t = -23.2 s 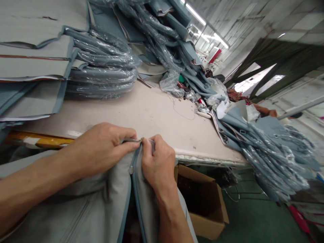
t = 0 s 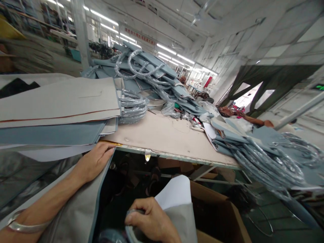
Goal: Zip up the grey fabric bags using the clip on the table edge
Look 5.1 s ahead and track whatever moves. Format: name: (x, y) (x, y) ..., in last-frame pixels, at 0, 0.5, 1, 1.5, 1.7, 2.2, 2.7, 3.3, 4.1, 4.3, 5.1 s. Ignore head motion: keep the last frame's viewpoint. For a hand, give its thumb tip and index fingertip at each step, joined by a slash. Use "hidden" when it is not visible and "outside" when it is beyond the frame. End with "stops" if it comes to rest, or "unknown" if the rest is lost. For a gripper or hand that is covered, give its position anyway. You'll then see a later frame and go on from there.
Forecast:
grey bag panel with inner pocket and blue zipper edge: (73, 206) (57, 218) (86, 216) (114, 187) (116, 185) (122, 176) (124, 176) (124, 177) (126, 176) stops
grey and blue bag panel with wrapped handle: (175, 209) (206, 230) outside (176, 198) (173, 190) (164, 179) (162, 176) (161, 176) stops
left hand: (112, 152)/(115, 152) (112, 159)/(109, 162) (131, 161)/(129, 163) (143, 165)/(138, 173) (144, 164)/(139, 173) (144, 163)/(136, 168) stops

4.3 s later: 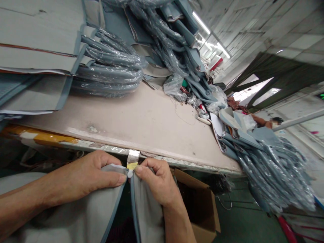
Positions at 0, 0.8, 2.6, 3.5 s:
grey bag panel with inner pocket and blue zipper edge: (76, 215) (77, 212) hidden (93, 202)
grey and blue bag panel with wrapped handle: (152, 213) (151, 211) (149, 202) (148, 199)

